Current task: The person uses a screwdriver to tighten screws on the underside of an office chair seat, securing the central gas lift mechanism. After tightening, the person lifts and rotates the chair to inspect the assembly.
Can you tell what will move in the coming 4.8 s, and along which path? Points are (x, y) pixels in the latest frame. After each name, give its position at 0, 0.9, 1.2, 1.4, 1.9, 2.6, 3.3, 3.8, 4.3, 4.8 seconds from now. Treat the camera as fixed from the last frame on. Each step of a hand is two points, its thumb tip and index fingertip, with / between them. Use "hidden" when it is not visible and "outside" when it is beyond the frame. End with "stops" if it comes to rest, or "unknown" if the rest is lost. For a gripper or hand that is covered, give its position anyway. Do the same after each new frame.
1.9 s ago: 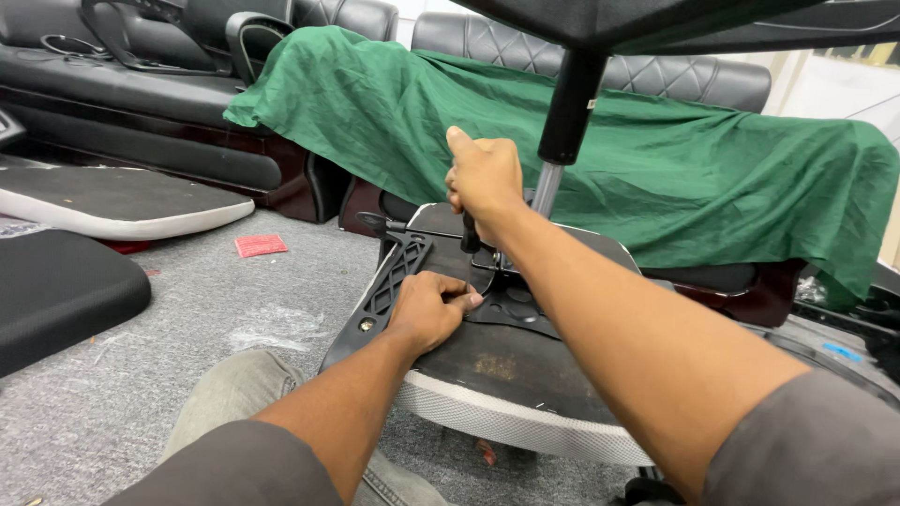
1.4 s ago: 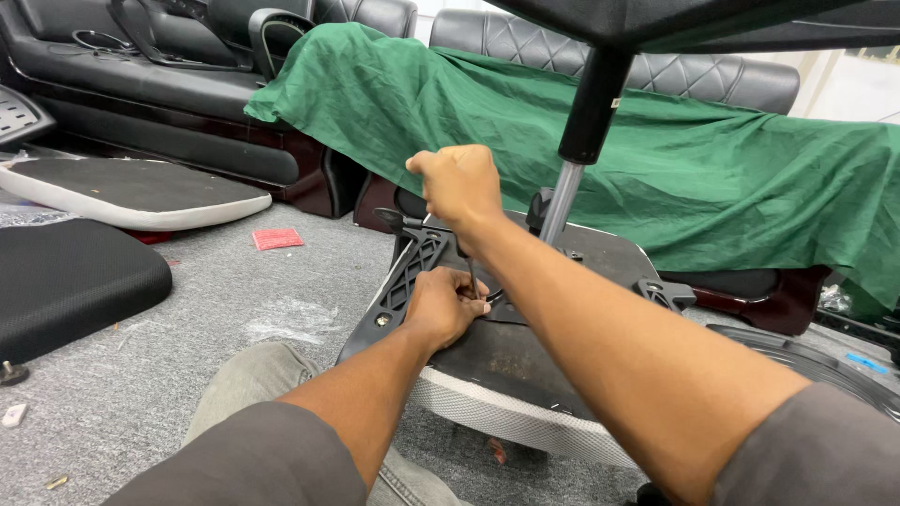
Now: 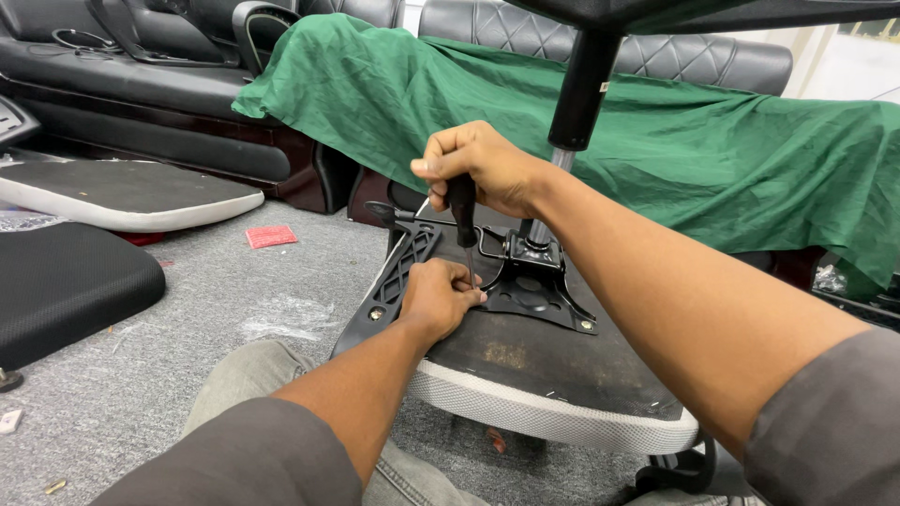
black-handled screwdriver: (464, 222) (464, 220) (470, 231) (470, 226) (479, 212) stops
right hand: (415, 166)/(440, 177) (418, 104)/(444, 153) (459, 99)/(459, 153) (442, 118)/(450, 157) (458, 188)/(465, 167) (471, 188)/(476, 156) (476, 201)/(480, 184) (460, 186)/(503, 179) (478, 199)/(474, 183) (481, 195)/(481, 180)

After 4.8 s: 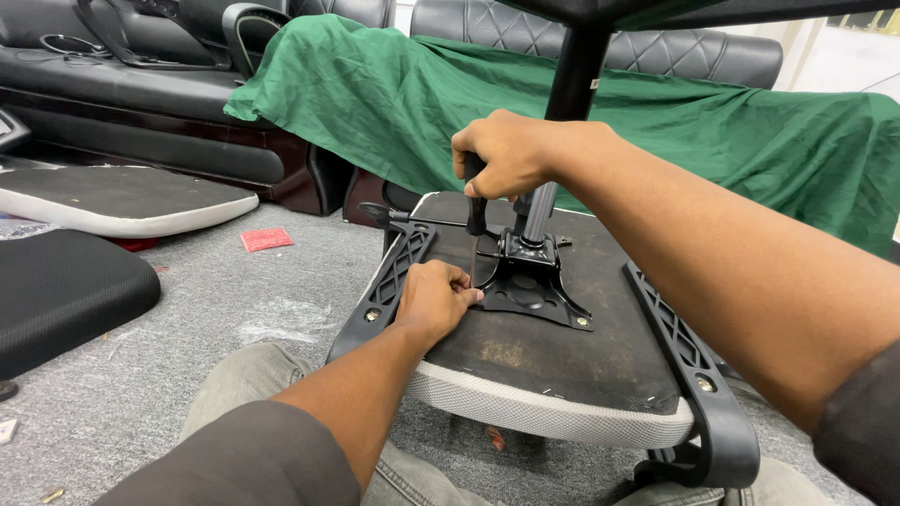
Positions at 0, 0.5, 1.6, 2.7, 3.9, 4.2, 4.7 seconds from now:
right hand: (474, 194)/(474, 179) (481, 190)/(483, 178) (483, 191)/(496, 176) (498, 183)/(515, 188) (498, 174)/(518, 173) (485, 187)/(522, 185) (475, 190)/(495, 175)

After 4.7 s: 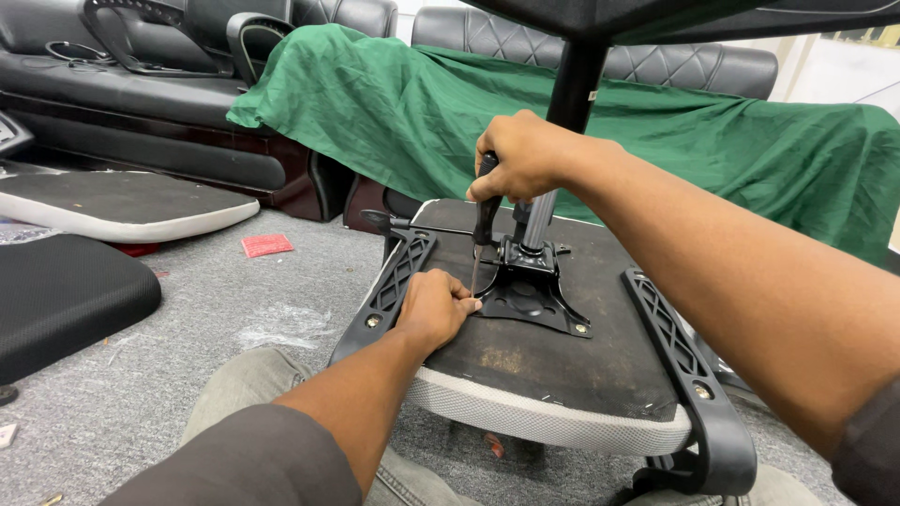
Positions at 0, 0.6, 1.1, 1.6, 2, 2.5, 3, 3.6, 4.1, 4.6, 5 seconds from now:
left hand: (479, 305)/(468, 298) (477, 306)/(467, 302) (478, 305)/(467, 303) (459, 301)/(463, 296) (477, 295)/(467, 293) (477, 293)/(469, 294) (472, 294)/(465, 286) (473, 284)/(469, 276) stops
right hand: (475, 198)/(495, 184) (485, 189)/(540, 191) (467, 201)/(482, 185) (490, 207)/(481, 187) (489, 203)/(485, 192) (486, 200)/(524, 188) (495, 207)/(478, 194) (494, 200)/(482, 189) (488, 202)/(488, 191) (507, 200)/(535, 203) (476, 192)/(479, 180)

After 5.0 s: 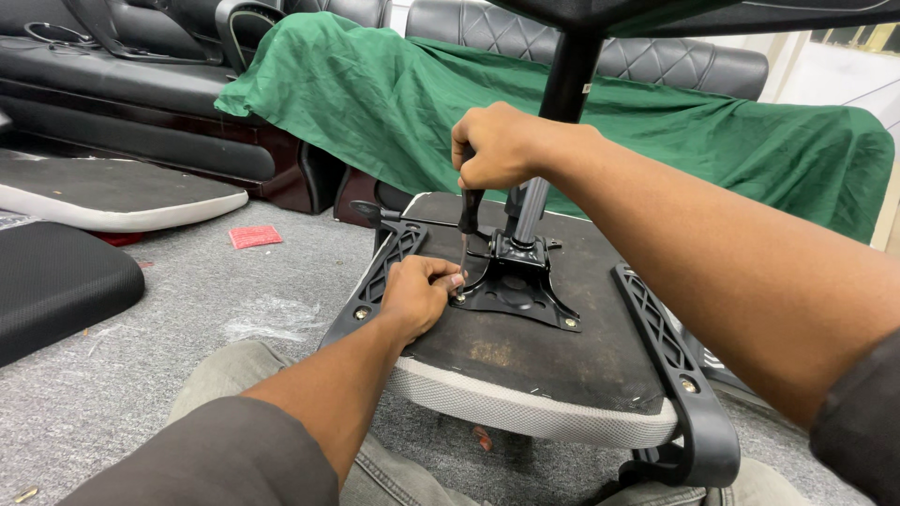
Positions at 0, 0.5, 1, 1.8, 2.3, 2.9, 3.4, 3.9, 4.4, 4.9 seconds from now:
right hand: (467, 183)/(470, 171) (460, 186)/(471, 173) (452, 178)/(516, 187) (443, 182)/(515, 187) (458, 191)/(459, 177) (457, 190)/(460, 176) (451, 189)/(483, 180) (467, 194)/(474, 181) (467, 174)/(514, 187) (448, 184)/(517, 184)

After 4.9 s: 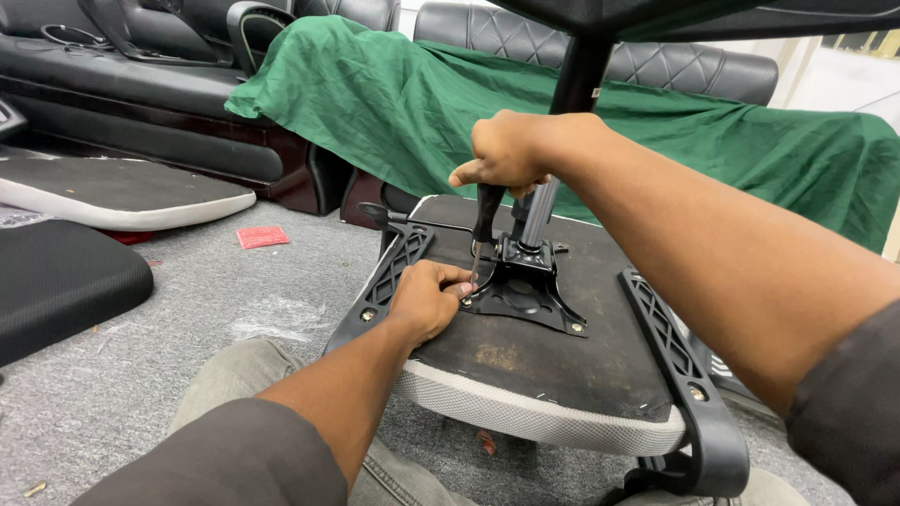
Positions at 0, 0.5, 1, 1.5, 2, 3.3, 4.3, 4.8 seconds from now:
left hand: (468, 284)/(473, 275) (465, 286)/(468, 279) (468, 295)/(464, 284) (471, 296)/(465, 284) (474, 301)/(462, 289) (470, 303)/(464, 297) stops
right hand: (457, 188)/(526, 189) (466, 193)/(522, 196) (468, 186)/(511, 192) (472, 182)/(496, 186) (480, 194)/(490, 192) (477, 184)/(518, 195) (476, 202)/(479, 184) (472, 196)/(496, 180)

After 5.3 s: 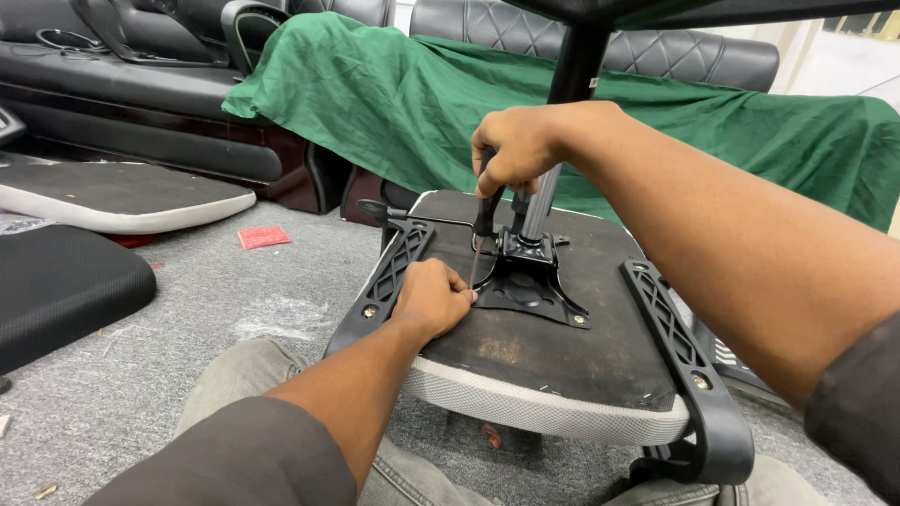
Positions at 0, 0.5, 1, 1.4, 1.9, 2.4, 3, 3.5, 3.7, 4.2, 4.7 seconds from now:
right hand: (485, 194)/(495, 181) (480, 195)/(513, 190) (477, 200)/(482, 187) (473, 193)/(516, 196) (498, 195)/(508, 190) (495, 194)/(503, 188) (482, 190)/(530, 196) (495, 192)/(509, 186) (485, 192)/(503, 185) (479, 190)/(500, 182) (481, 192)/(512, 192)

